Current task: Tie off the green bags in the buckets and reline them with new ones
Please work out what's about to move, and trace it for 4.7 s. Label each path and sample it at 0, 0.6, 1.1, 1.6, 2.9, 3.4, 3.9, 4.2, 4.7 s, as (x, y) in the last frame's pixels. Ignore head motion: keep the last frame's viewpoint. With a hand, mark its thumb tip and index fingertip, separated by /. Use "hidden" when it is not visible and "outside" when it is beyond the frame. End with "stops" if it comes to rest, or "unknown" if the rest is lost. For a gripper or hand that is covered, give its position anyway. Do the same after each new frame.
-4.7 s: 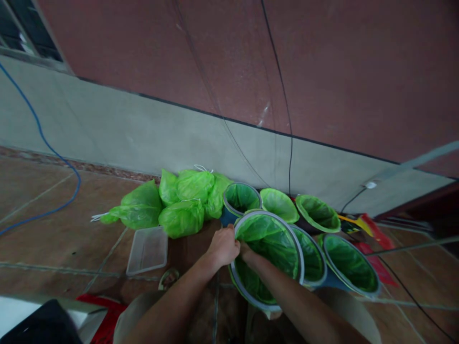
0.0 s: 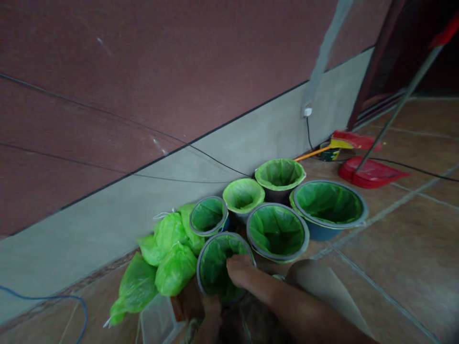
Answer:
blue bucket with grey rim and green liner: hidden (215, 297) (209, 304) (215, 293) (215, 281) (217, 288) (222, 303) (222, 302) (221, 299)
right hand: (237, 284)/(232, 275) (226, 264)/(229, 267) (220, 280)/(224, 284) (235, 272)/(233, 275) (223, 275)/(223, 273) (225, 274)/(223, 275) unknown

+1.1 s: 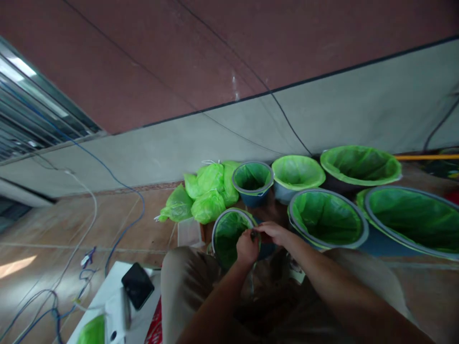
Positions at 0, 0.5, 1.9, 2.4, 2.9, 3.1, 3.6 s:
blue bucket with grey rim and green liner: (238, 239) (244, 234) (248, 226) (248, 232) (248, 244) stops
left hand: (256, 238)/(254, 232) (260, 247)/(261, 242) (247, 245)/(249, 238) unknown
right hand: (252, 228)/(255, 232) (266, 229)/(264, 230) (257, 226)/(258, 224) (258, 225)/(258, 225) unknown

